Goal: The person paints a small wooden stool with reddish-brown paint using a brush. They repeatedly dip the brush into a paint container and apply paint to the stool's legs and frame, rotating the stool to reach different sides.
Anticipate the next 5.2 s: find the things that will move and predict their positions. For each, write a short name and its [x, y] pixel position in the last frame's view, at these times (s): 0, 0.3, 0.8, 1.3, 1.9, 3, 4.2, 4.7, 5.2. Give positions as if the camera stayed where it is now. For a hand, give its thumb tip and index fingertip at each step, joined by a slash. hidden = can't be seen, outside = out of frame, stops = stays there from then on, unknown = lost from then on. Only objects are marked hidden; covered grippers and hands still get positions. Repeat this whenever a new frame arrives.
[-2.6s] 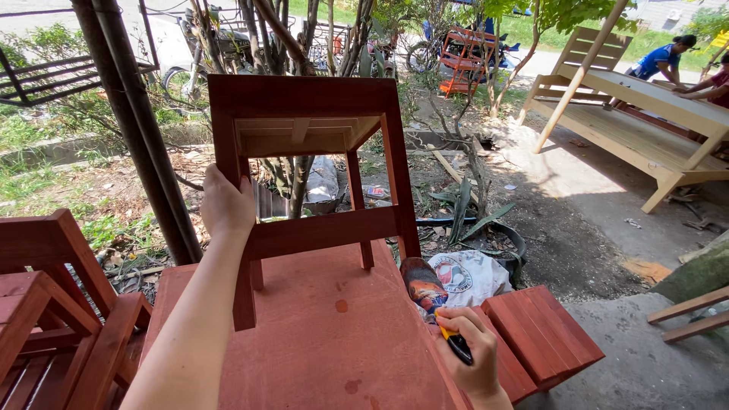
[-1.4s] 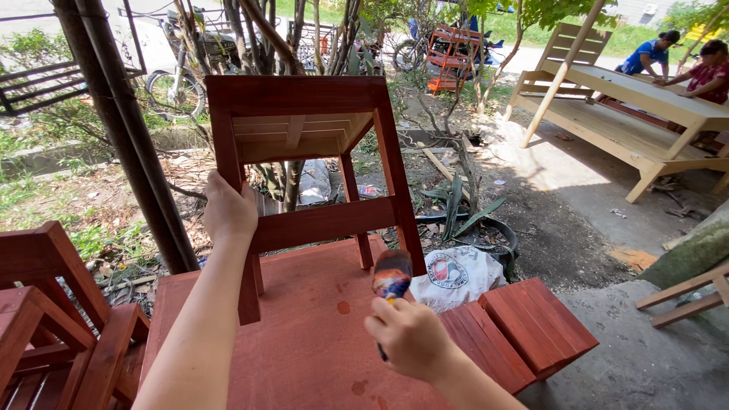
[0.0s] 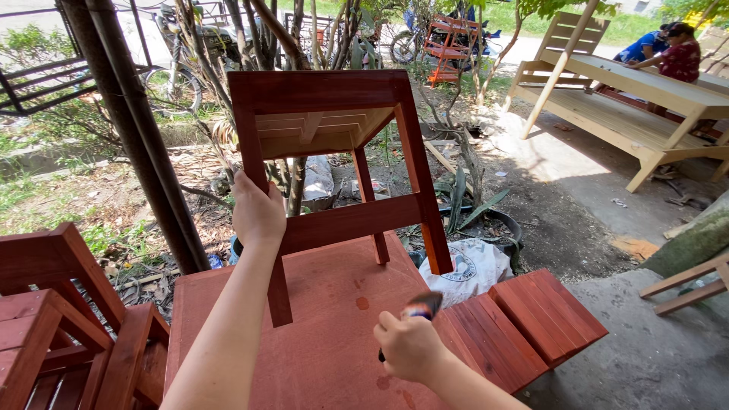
paintbrush with yellow and black handle: [415, 315] [379, 280] [332, 279] [346, 309] [345, 330] [285, 315] [372, 269] [293, 335] [293, 351]
left hand: [272, 184]/[240, 174] [270, 184]/[238, 174] [261, 189]/[225, 176] [259, 191]/[226, 178] [260, 188]/[225, 175] [264, 175]/[255, 182] [260, 177]/[254, 183] stops
right hand: [389, 343]/[391, 339] [402, 276]/[400, 276] [359, 270]/[362, 272] [371, 299]/[377, 300] [370, 318]/[374, 320] [276, 354]/[295, 358] [393, 267]/[383, 272] [295, 362]/[314, 357] [291, 400]/[326, 391]

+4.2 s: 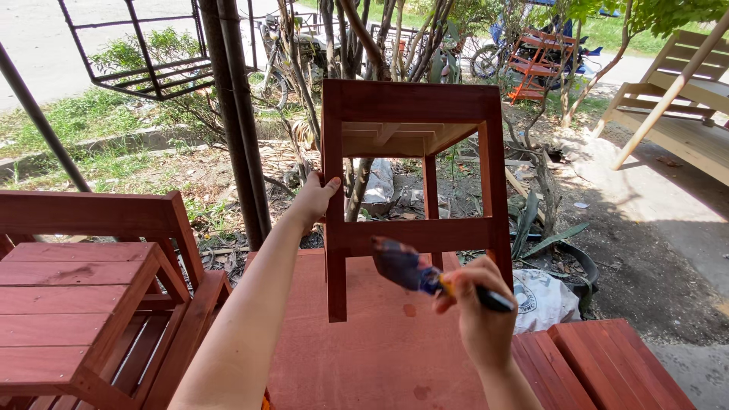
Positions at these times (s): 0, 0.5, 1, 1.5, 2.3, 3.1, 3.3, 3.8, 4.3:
small reddish-brown wooden stool: [412, 186] [416, 184] [412, 182] [410, 187] [410, 190] [406, 192] [406, 193] [412, 208] [429, 236]
paintbrush with yellow and black handle: [436, 280] [351, 328] [348, 343] [372, 247] [561, 250] [492, 267] [553, 269] [572, 259] [478, 295]
left hand: [338, 176]/[330, 180] [336, 178]/[326, 179] [335, 174]/[330, 180] [335, 178]/[328, 181] [329, 183]/[324, 187] [328, 182]/[319, 184] [326, 182]/[317, 185] [319, 193]/[312, 196] [320, 240]/[309, 238]
right hand: [458, 282]/[446, 285] [350, 353]/[368, 353] [341, 388]/[374, 389] [380, 248]/[383, 253] [561, 239]/[570, 250] [509, 269]/[508, 272] [570, 274]/[570, 276] [601, 259]/[598, 260] [504, 278]/[497, 285]

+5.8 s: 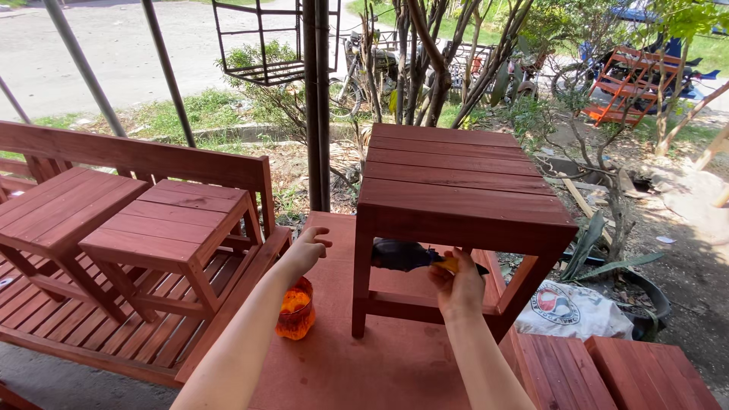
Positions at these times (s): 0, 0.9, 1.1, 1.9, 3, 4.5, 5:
paintbrush with yellow and black handle: [426, 257] [418, 296] [412, 291] [490, 296] [489, 284] [495, 291] [558, 335]
left hand: [323, 250]/[327, 230] [314, 251]/[319, 232] [323, 257]/[328, 238] [335, 260]/[341, 239] [344, 257]/[351, 235] [342, 258]/[351, 238] [337, 260]/[347, 239]
right hand: [459, 252]/[451, 255] [438, 286]/[435, 292] [428, 277]/[426, 286] [484, 293]/[492, 293] [456, 293]/[458, 291] [468, 314]/[470, 306] [576, 309]/[582, 320]

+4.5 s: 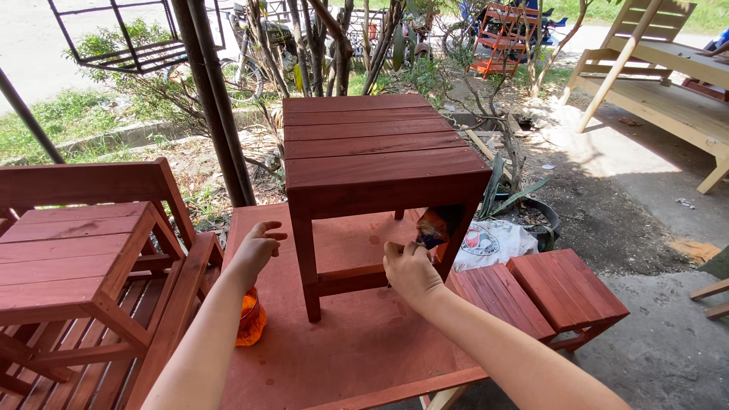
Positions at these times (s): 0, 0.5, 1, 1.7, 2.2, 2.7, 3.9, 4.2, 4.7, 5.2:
paintbrush with yellow and black handle: [424, 239] [479, 262] [456, 291] [501, 222] [535, 223] [422, 268] [305, 294] [308, 260] [318, 223] [319, 291]
left hand: [274, 246]/[279, 224] [270, 249]/[275, 226] [277, 253]/[283, 232] [285, 237]/[291, 216] [287, 231]/[295, 210] [269, 247]/[277, 226] [243, 252]/[251, 228] [241, 251]/[249, 226] [234, 248]/[240, 222] [237, 275]/[243, 249]
right hand: [405, 266]/[406, 258] [489, 236]/[495, 244] [465, 277]/[468, 284] [516, 212]/[523, 221] [558, 214]/[562, 222] [414, 267]/[413, 262] [313, 307]/[307, 306] [320, 283]/[317, 281] [319, 255]/[323, 261] [326, 333]/[327, 332]

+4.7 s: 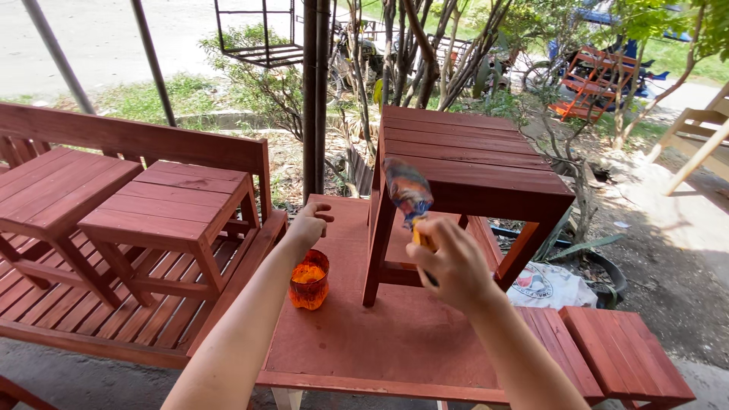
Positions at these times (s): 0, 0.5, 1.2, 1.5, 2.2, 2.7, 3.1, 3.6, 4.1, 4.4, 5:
small reddish-brown wooden stool: [458, 191] [458, 191] [458, 191] [458, 191] [458, 191] [458, 191] [458, 191] [458, 191] [454, 202] [447, 197] [446, 201]
paintbrush with yellow and black handle: [415, 216] [390, 282] [366, 319] [375, 297] [401, 216] [448, 178] [476, 267] [512, 302] [499, 301] [522, 289] [578, 291]
left hand: [321, 227]/[328, 207] [317, 252]/[325, 231] [311, 267]/[319, 249] [306, 265]/[314, 245] [314, 249]/[325, 225] [313, 235]/[324, 212] [343, 200]/[354, 198] [375, 160]/[400, 168] [360, 163]/[389, 174] [343, 171]/[368, 173] [369, 201]/[381, 183]
right hand: [408, 245]/[413, 250] [389, 321]/[391, 320] [373, 334]/[368, 333] [386, 313]/[379, 310] [407, 238]/[404, 234] [444, 201]/[447, 200] [488, 255]/[493, 258] [527, 295]/[532, 297] [509, 298]/[511, 299] [532, 289]/[535, 291] [589, 287]/[592, 288]

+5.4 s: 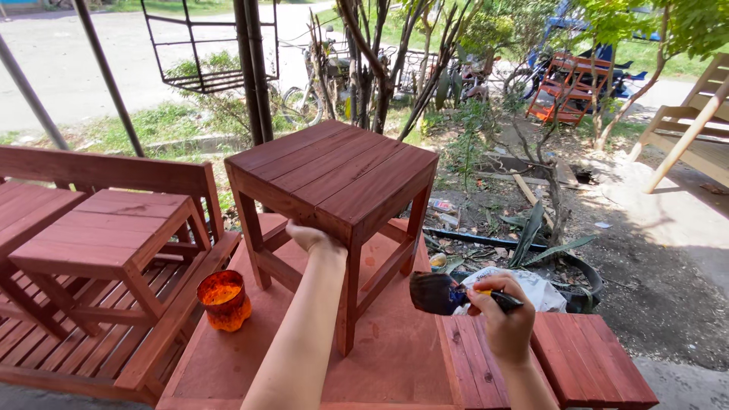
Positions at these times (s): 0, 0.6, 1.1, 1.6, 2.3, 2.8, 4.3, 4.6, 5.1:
small reddish-brown wooden stool: [336, 213] [348, 209] [346, 216] [340, 218] [352, 208] stops
paintbrush with yellow and black handle: [462, 296] [505, 303] [473, 278] [482, 266] [514, 264] [372, 246] [450, 248] [367, 246] [246, 261]
left hand: [293, 218]/[311, 198] [304, 219]/[317, 207] [260, 214]/[271, 205] [385, 238]/[357, 225] [410, 226]/[400, 215] [270, 231]/[257, 227] [245, 214]/[229, 201] [221, 214]/[205, 203] [213, 214]/[197, 198]
right hand: [475, 292]/[477, 293] [520, 299]/[521, 299] [484, 275]/[486, 274] [489, 262]/[492, 263] [528, 263]/[530, 262] [382, 256]/[390, 255] [447, 254]/[453, 257] [357, 257]/[361, 262] [241, 277]/[243, 276]

